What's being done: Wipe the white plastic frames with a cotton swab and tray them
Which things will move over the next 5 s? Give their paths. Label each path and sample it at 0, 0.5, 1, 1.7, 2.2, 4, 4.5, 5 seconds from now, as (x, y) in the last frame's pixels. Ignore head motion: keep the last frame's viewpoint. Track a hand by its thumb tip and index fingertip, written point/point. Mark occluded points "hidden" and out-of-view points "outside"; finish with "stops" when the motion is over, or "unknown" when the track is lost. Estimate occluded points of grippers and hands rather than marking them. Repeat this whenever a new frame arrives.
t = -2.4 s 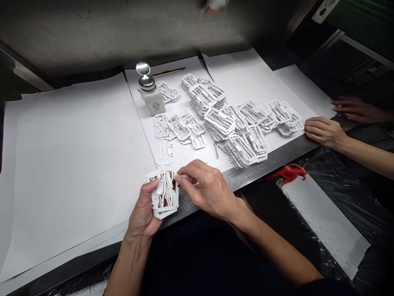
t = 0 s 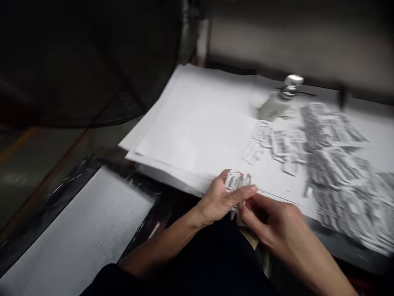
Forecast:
stack of white plastic frames: (238, 186) hidden hidden (68, 256) (43, 279) hidden (32, 295) outside
right hand: (238, 208)/(246, 219) (204, 211)/(212, 211) (204, 209)/(213, 209) (205, 212)/(213, 212) (203, 213)/(213, 212) (202, 215)/(211, 214) (203, 215)/(212, 213) (200, 216)/(209, 215)

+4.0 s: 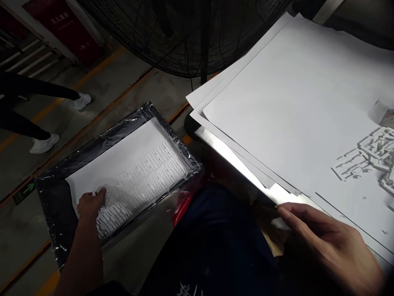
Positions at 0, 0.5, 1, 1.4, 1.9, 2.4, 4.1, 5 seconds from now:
stack of white plastic frames: hidden (93, 193) (87, 193) (83, 200) (69, 200) (96, 207) hidden hidden
white cotton wad: (280, 223) (280, 224) (278, 223) (275, 223) (277, 222) (276, 222) outside outside
white plastic frame: (351, 165) (351, 165) (351, 165) (351, 165) (351, 165) (351, 165) (351, 165) (382, 187)
right hand: (283, 210)/(281, 213) (283, 212)/(279, 212) (282, 211)/(278, 212) (278, 213)/(275, 210) (281, 210)/(278, 210) (279, 208)/(278, 210) outside outside

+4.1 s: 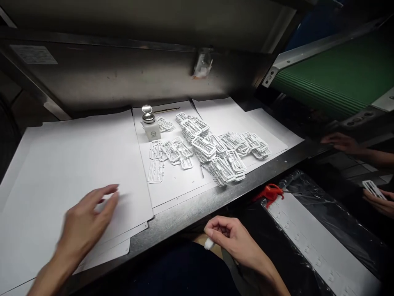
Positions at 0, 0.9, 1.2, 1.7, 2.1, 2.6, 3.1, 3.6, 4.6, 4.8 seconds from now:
white cotton wad: (209, 243) (198, 200) (190, 187) (176, 182) (147, 200) (170, 196) (177, 178) (170, 180) (164, 177) (171, 175)
white plastic frame: (156, 172) (154, 187) (157, 195) (155, 195) (152, 189) (149, 190) (152, 188) (162, 192) (162, 193) (160, 190)
left hand: (126, 190)/(125, 184) (157, 179)/(159, 178) (152, 178)/(168, 177) (147, 179)/(166, 179) (146, 177)/(161, 175) (139, 177)/(157, 173) (159, 187)/(158, 176) (168, 195)/(163, 177) (168, 192)/(160, 184) (171, 189)/(160, 189)
right hand: (207, 229)/(205, 237) (199, 195)/(198, 198) (189, 188)/(189, 185) (176, 183)/(175, 179) (153, 199)/(147, 199) (168, 197)/(165, 196) (179, 180)/(178, 177) (173, 182)/(171, 180) (168, 175)/(165, 175) (173, 174)/(172, 173)

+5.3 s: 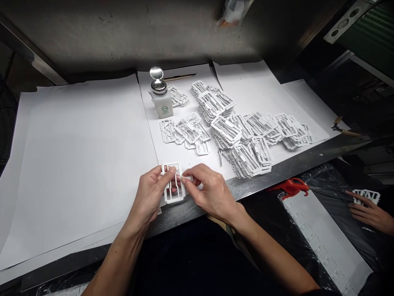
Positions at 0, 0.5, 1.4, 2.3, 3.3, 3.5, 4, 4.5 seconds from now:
white cotton wad: (185, 178) (176, 187) (163, 214) hidden (203, 168) (193, 163) (205, 194) (181, 207)
white plastic frame: (173, 183) (174, 181) (171, 173) (159, 175) (153, 179) (156, 183) (151, 184) (152, 184)
white plastic frame: (187, 131) (187, 131) (187, 131) (190, 131) (177, 173) (181, 178) (176, 176) (176, 175)
left hand: (177, 169)/(179, 172) (176, 168)/(180, 171) (175, 168)/(178, 168) (169, 161)/(172, 157) (172, 170)/(170, 164) (175, 175)/(173, 168) (172, 173)/(170, 168) (171, 174)/(168, 170)
right hand: (187, 183)/(184, 179) (179, 189)/(174, 185) (168, 214)/(164, 213) (193, 135)/(195, 136) (203, 163)/(201, 164) (193, 166)/(190, 160) (205, 198)/(202, 194) (186, 210)/(180, 205)

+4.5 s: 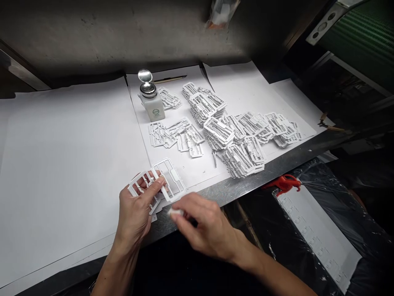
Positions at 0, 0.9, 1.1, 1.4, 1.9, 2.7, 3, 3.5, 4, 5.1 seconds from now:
white cotton wad: (175, 212) (176, 195) (184, 221) (186, 201) (189, 166) (207, 182) (180, 182) (200, 206) (191, 203) (176, 168)
white plastic frame: (144, 191) (153, 196) (152, 195) (154, 195) (161, 199) (155, 197) (161, 195) (155, 195) (159, 186) (164, 204)
white plastic frame: (169, 180) (175, 182) (175, 185) (177, 185) (187, 194) (181, 189) (186, 193) (181, 186) (174, 185) (169, 201)
left hand: (164, 179)/(161, 175) (168, 180)/(171, 180) (168, 180)/(171, 182) (171, 185)/(174, 182) (181, 199)/(182, 184) (176, 196)/(175, 181) (181, 196)/(179, 184) (176, 193)/(173, 179) (178, 184)/(171, 171) (170, 196)/(177, 184)
right hand: (180, 215)/(174, 210) (178, 201)/(171, 195) (185, 219)/(179, 221) (187, 206)/(181, 203) (191, 170)/(185, 166) (205, 181)/(204, 185) (186, 188)/(179, 181) (197, 195)/(197, 202) (185, 203)/(189, 209) (180, 170)/(173, 165)

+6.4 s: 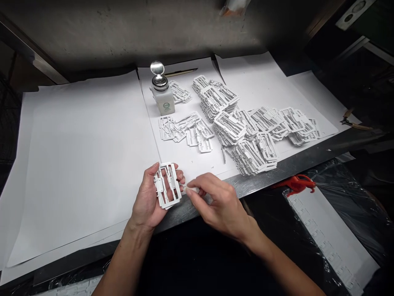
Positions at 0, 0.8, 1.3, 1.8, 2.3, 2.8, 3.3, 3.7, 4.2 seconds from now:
white cotton wad: (190, 189) (190, 172) (191, 181) (192, 191) (179, 166) (205, 166) (200, 192) stops
white plastic frame: (165, 187) (151, 183) (147, 190) (151, 184) (162, 190) (158, 190) (158, 189) (158, 189) (153, 186)
white plastic frame: (169, 184) (155, 180) (150, 188) (153, 182) (164, 188) (160, 190) (160, 188) (159, 188) (155, 185)
white plastic frame: (167, 128) (167, 128) (169, 145) (172, 170) (185, 185) (182, 182) (180, 179) (180, 178) (175, 173)
left hand: (161, 165)/(178, 167) (147, 162)/(158, 154) (152, 171)/(158, 164) (164, 171)/(165, 172) (178, 184)/(177, 174) (175, 182)/(174, 172) (174, 179)/(172, 171) (174, 178)/(171, 169) (170, 176)/(167, 169)
right hand: (190, 193)/(185, 191) (186, 164)/(189, 174) unknown

